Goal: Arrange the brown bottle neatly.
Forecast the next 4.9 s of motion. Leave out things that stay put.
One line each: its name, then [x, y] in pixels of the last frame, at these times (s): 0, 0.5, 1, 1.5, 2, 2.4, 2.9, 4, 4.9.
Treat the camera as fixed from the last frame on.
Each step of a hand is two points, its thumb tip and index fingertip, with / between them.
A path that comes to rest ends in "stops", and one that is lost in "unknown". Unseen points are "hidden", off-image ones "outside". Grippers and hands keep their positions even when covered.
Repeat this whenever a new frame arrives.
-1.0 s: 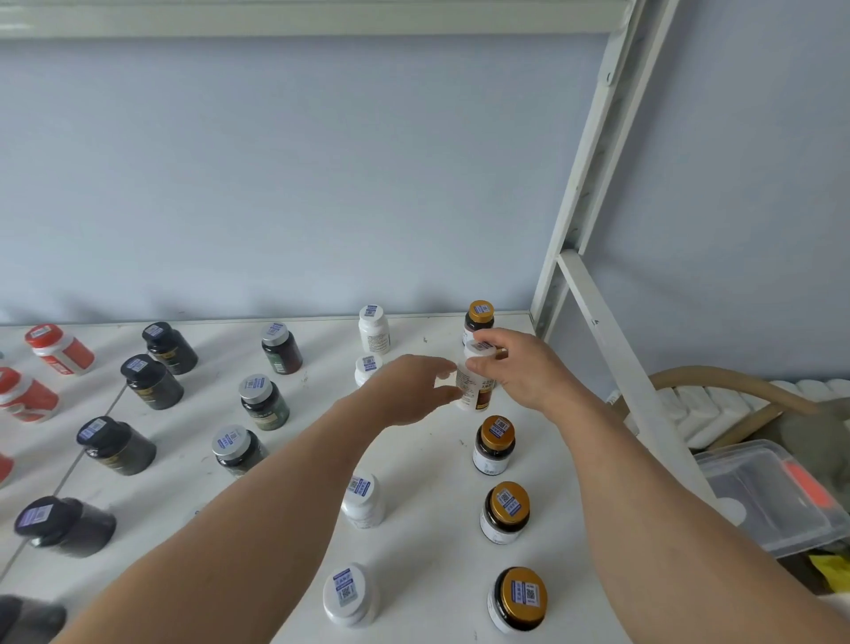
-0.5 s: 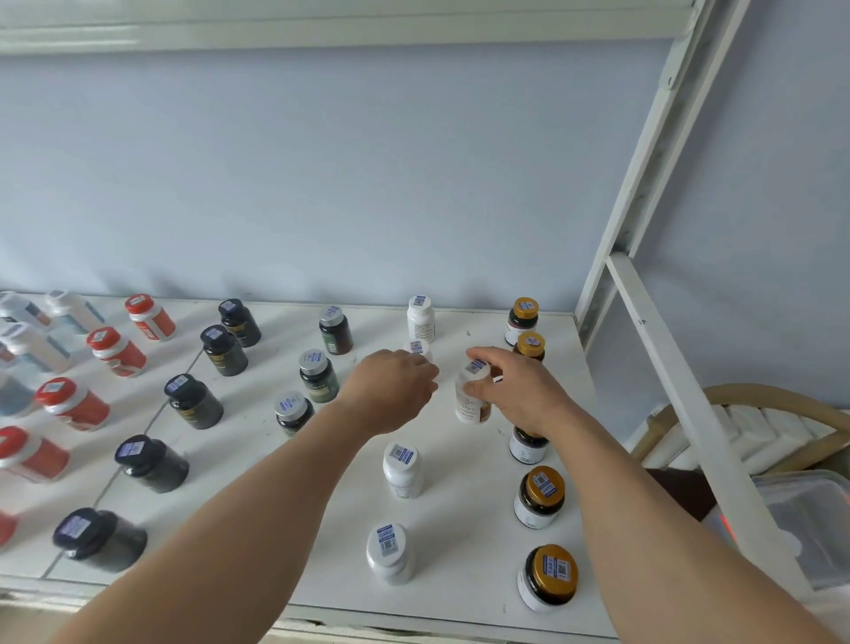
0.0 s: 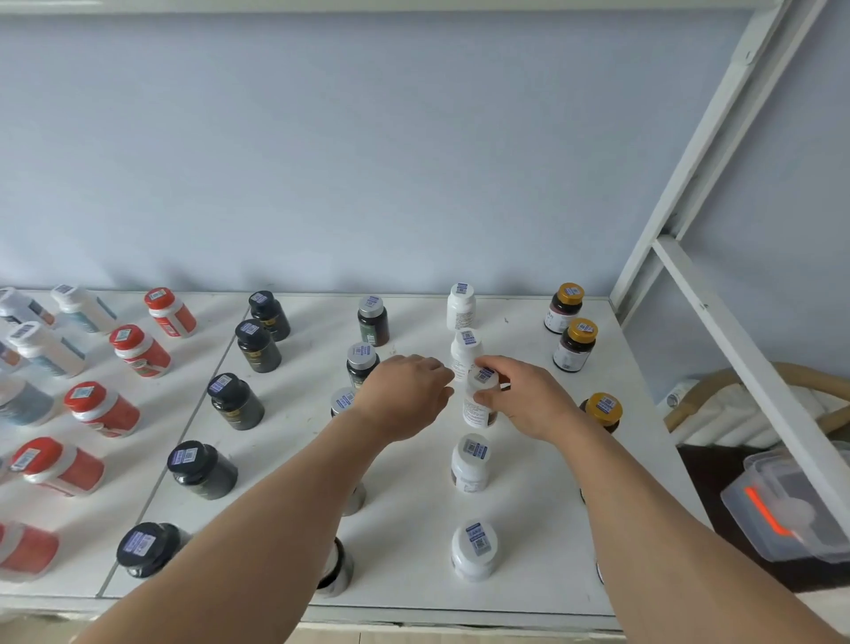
white bottle with white cap: [479, 397] [464, 397] [476, 363] stops
left hand: [449, 384]/[442, 381] [441, 378]/[435, 374] [497, 345]/[487, 343] [557, 340]/[550, 315] [575, 335]/[568, 326] [578, 325]/[581, 320] [570, 333]/[564, 314] [547, 309]/[534, 294] [563, 293]/[565, 294]
right hand: [478, 391]/[477, 357] [463, 396]/[462, 360] [535, 332]/[542, 309] [569, 335]/[580, 308] [570, 319]/[575, 303] [576, 298]/[578, 294] [577, 314]/[580, 300] [559, 295]/[563, 274] [568, 262]/[571, 269]

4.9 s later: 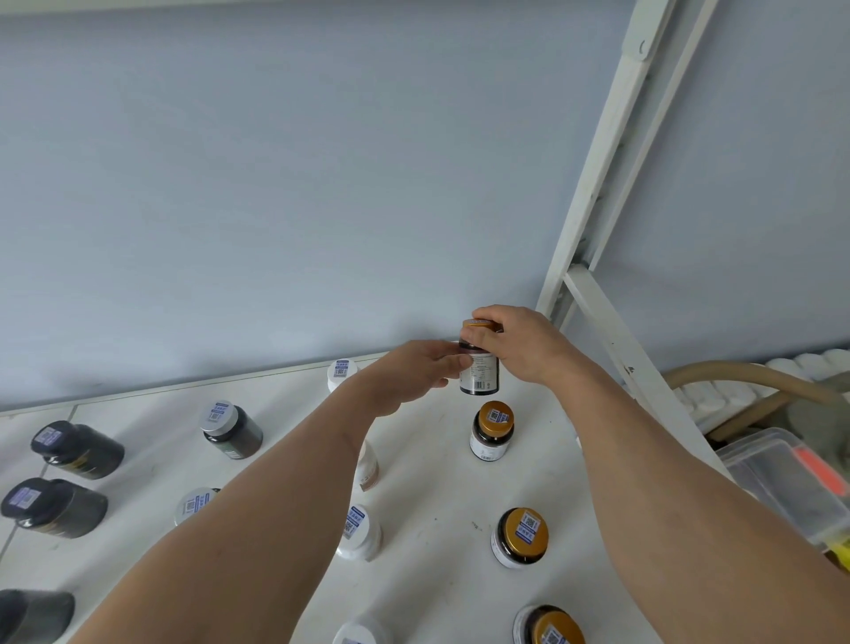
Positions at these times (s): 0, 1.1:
left hand: [465, 359]/[472, 354] [448, 364]/[441, 339]
right hand: [463, 325]/[472, 325] [463, 364]/[465, 332]

